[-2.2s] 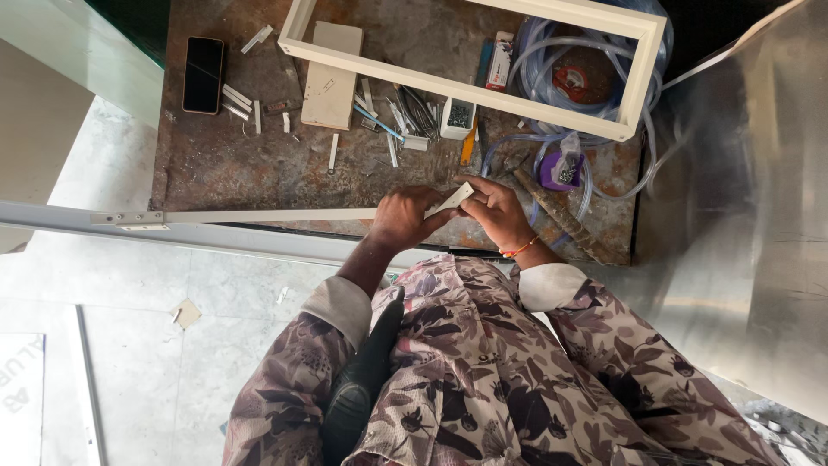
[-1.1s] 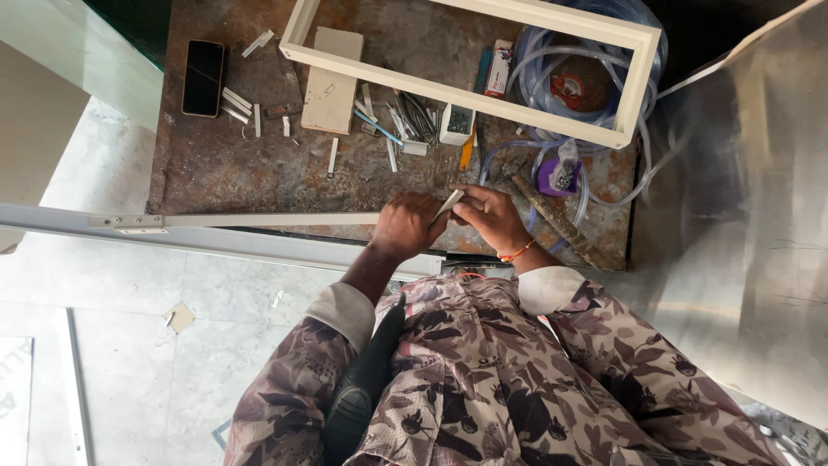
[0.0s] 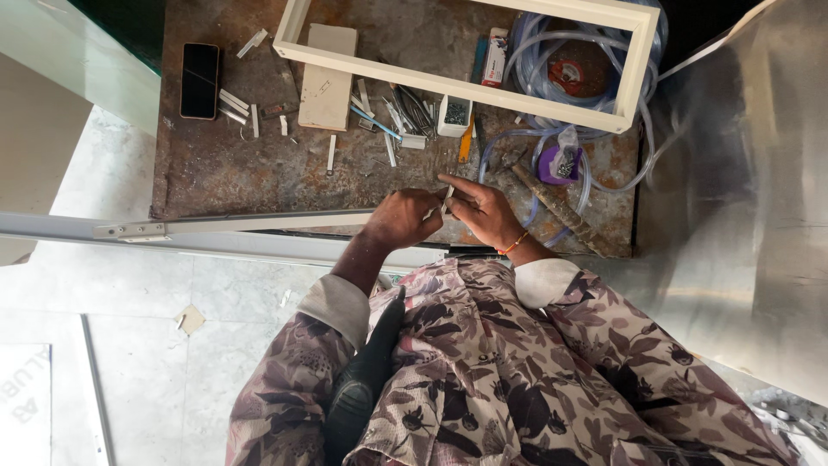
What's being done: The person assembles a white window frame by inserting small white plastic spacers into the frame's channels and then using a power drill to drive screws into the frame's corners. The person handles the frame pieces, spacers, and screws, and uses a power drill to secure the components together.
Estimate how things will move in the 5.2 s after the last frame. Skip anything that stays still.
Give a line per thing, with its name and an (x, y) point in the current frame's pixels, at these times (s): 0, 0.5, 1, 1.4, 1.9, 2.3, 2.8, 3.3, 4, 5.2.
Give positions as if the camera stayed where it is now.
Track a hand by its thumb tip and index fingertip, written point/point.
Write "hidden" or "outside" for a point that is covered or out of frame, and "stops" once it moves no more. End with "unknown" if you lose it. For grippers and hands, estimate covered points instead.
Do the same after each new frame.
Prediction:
small white hinge: (445, 201) (438, 204) (437, 204) (436, 206) (440, 204) (442, 199) (439, 196) (436, 200) (431, 208) (427, 213)
left hand: (435, 215)/(440, 204) (431, 218)/(436, 202) (435, 218)/(431, 202) (430, 227)/(434, 202) (433, 229)/(447, 210) (442, 216)/(433, 221) (442, 198)/(438, 215) (428, 217)/(425, 225) (431, 226)/(425, 236) (434, 235)/(429, 237)
right hand: (451, 204)/(442, 177) (446, 208)/(435, 177) (441, 205)/(434, 178) (442, 202)/(433, 180) (445, 199)/(436, 177) (445, 199)/(434, 178) (439, 228)/(436, 173) (436, 231)/(434, 182) (434, 240)/(426, 185) (433, 250)/(424, 195)

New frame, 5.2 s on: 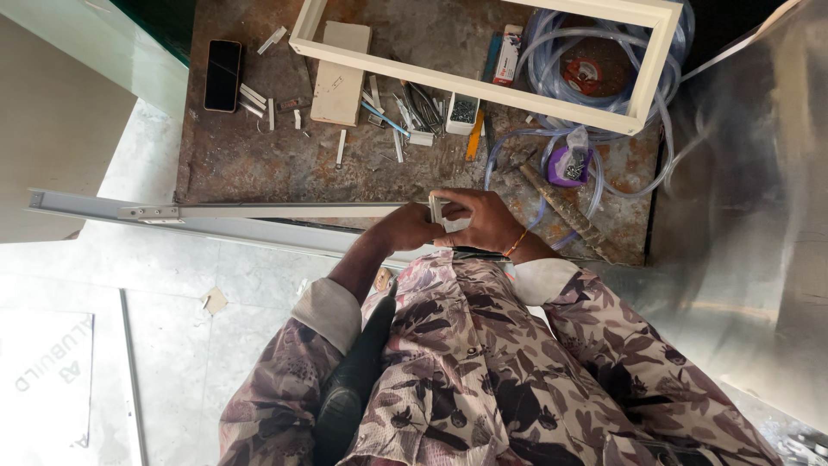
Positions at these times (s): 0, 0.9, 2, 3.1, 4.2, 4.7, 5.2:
long white window frame with hinge: (287, 211) (291, 209) (292, 206) (300, 203) (308, 199) (310, 195) (303, 190)
small white hinge: (436, 210) (448, 202) (449, 198) (467, 205) (482, 197) (485, 194) hidden
grey power drill: (357, 375) (357, 375) (357, 375) (357, 375) (377, 361) (702, 304) (558, 246)
left hand: (442, 232)/(438, 234) (440, 212)/(431, 224) (451, 217)/(431, 202) (453, 228)/(444, 192) (460, 208)/(458, 187) (466, 210)/(460, 175) (396, 137)/(402, 119)
right hand: (439, 247)/(433, 192) (454, 205)/(442, 187) (455, 204)/(453, 199) (477, 216)/(485, 207) (436, 358)/(399, 336) (676, 341)/(675, 299) (564, 299)/(563, 277)

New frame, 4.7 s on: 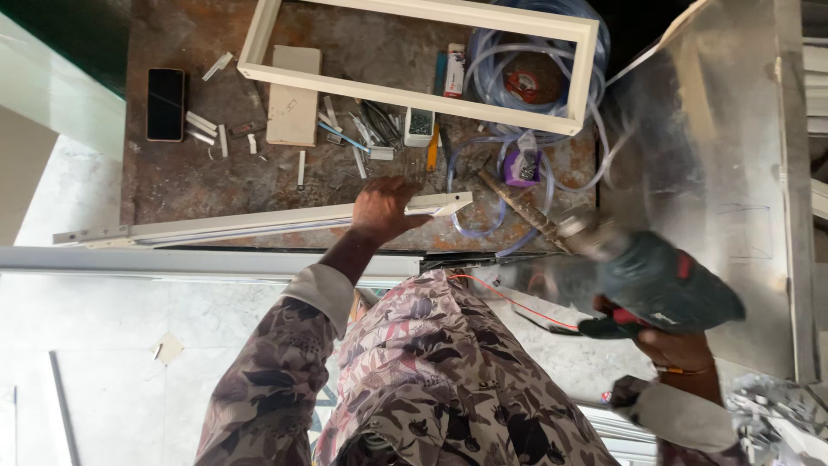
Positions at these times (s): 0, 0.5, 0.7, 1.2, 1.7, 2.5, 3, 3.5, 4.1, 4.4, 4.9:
long white window frame with hinge: (269, 221) (261, 217) (261, 217) (261, 217) (261, 217) (261, 217) (270, 221) (269, 226) (287, 232) stops
small white hinge: (446, 203) hidden hidden hidden hidden hidden (454, 200) (465, 206) (480, 209) stops
grey power drill: (653, 282) (522, 244) (510, 238) (506, 231) (506, 228) (496, 235) (575, 235) (719, 240) (644, 181) (624, 172) (615, 164)
small screw: hidden (365, 150) (366, 149) (371, 143) (370, 147) (370, 155) (444, 118) (500, 198) hidden hidden hidden
left hand: (430, 221)/(420, 188) (353, 156)/(357, 138) (351, 140)/(351, 130) (351, 140)/(352, 127) (355, 143)/(360, 138) (362, 145)/(367, 157) (444, 216)/(436, 176) (450, 217)/(440, 200) (463, 225)/(454, 207) (465, 227)/(458, 209) (471, 227)/(460, 207)
right hand: (636, 320)/(628, 281) (531, 295)/(528, 274) (523, 290)/(520, 268) (521, 285)/(517, 260) (524, 281)/(518, 256) (535, 270)/(510, 248) (609, 276)/(576, 242) (758, 286)/(749, 252) (702, 224)/(673, 158) (682, 215)/(658, 141) (673, 205)/(640, 140)

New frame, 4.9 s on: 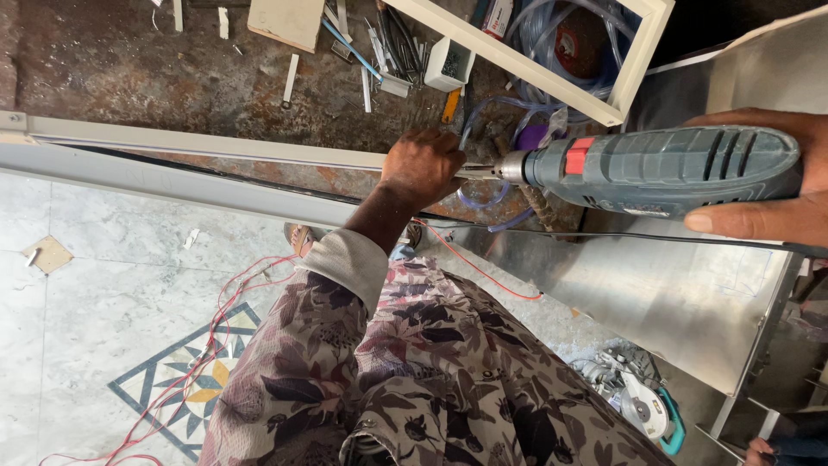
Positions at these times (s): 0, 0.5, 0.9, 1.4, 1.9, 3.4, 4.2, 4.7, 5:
long white window frame with hinge: (239, 149) (240, 148) (240, 151) (238, 152) (242, 155) (243, 154) (243, 151) (221, 149) (221, 149)
grey power drill: (657, 171) (657, 169) (650, 172) (648, 179) (652, 188) (646, 206) (681, 195) (523, 162) (520, 183)
left hand: (462, 188)/(456, 162) (462, 188)/(456, 164) (461, 188)/(457, 167) (468, 189)/(460, 173) (468, 194)/(463, 177) (472, 191)/(465, 177) (460, 189)/(452, 167) (372, 66)/(367, 50) (364, 56)/(360, 48)
right hand: (693, 227)/(679, 149) (691, 225)/(675, 153) (684, 227)/(670, 143) (678, 238)/(663, 146) (685, 247)/(669, 152) (684, 264)/(654, 164) (715, 258)/(711, 175) (555, 198)/(528, 167) (551, 221)/(525, 190)

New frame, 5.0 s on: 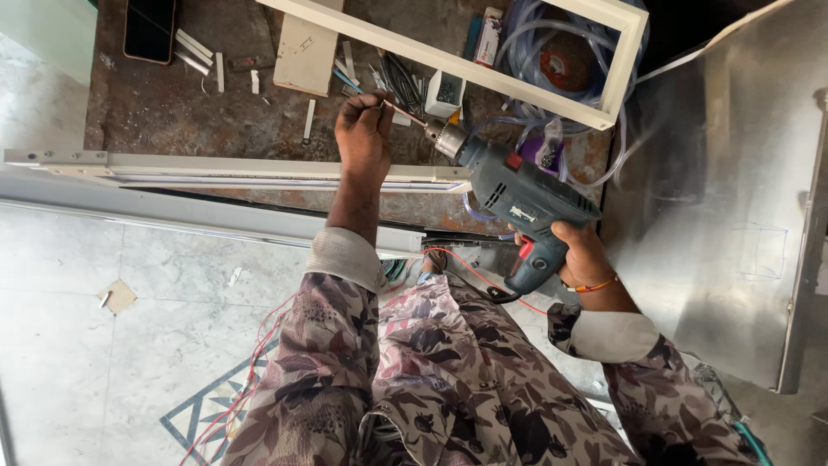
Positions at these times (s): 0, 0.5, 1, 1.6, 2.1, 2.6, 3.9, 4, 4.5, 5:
long white window frame with hinge: (246, 171) (246, 171) (246, 171) (246, 171) (246, 171) (268, 172) (267, 185) (266, 185) (266, 184) (260, 181)
small white hinge: (448, 176) (448, 176) (448, 176) (448, 176) (448, 176) (472, 179) (466, 190) (467, 190) (468, 189) (470, 183)
grey power drill: (524, 194) (547, 199) (543, 199) (556, 192) (547, 198) (682, 198) (659, 176) (659, 176) (652, 170) (659, 154)
small screw: (386, 102) (406, 92) (400, 93) (408, 96) (418, 101) (470, 112) hidden hidden hidden hidden
left hand: (376, 100)/(371, 93) (382, 98)/(387, 83) (390, 98)/(397, 92) (397, 91)/(407, 95) (404, 91)/(416, 97) (448, 190)/(425, 150) (473, 207)/(446, 180) (473, 207)/(446, 181) (478, 206)/(449, 181) (485, 202)/(458, 181)
right hand: (557, 225)/(531, 201) (583, 232)/(551, 205) (577, 232)/(546, 206) (586, 229)/(557, 201) (578, 239)/(552, 204) (711, 260)/(685, 221) (702, 224)/(679, 145) (698, 227)/(682, 149) (698, 221)/(672, 136) (715, 214)/(667, 118)

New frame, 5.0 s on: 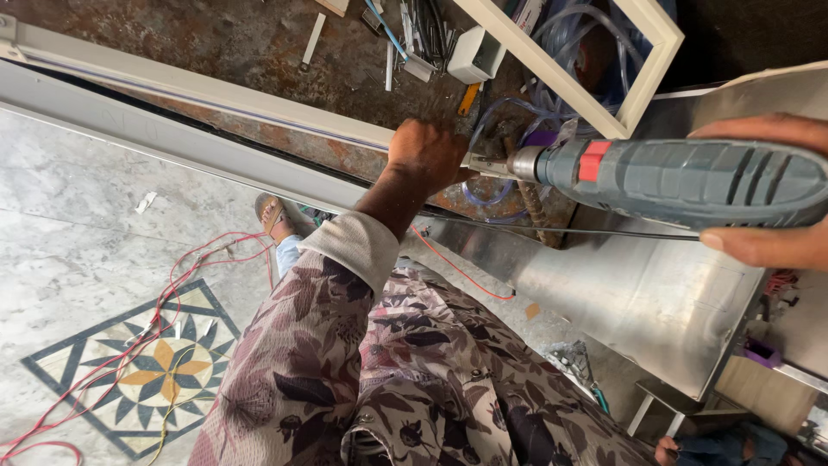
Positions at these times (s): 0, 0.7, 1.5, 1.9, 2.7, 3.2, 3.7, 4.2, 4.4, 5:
long white window frame with hinge: (243, 104) (248, 104) (251, 106) (253, 106) (259, 106) (264, 109) (266, 109) (264, 112) (264, 113) (259, 108)
grey power drill: (673, 181) (676, 179) (681, 191) (683, 187) (684, 197) (686, 197) (686, 199) (684, 200) (681, 201) (676, 195)
left hand: (475, 181)/(449, 150) (473, 187)/(446, 155) (474, 190)/(448, 156) (477, 190)/(449, 158) (477, 189)/(449, 160) (476, 190)/(446, 162) (476, 192)/(449, 161) (480, 191)/(452, 163) (476, 193)/(449, 163) (448, 177)/(428, 143)
right hand: (705, 250)/(690, 149) (717, 244)/(698, 145) (725, 239)/(712, 145) (731, 238)/(719, 146) (736, 261)/(710, 168) (742, 250)/(725, 156) (747, 259)/(713, 165) (737, 253)/(718, 160) (731, 257)/(707, 161) (668, 259)/(671, 191)

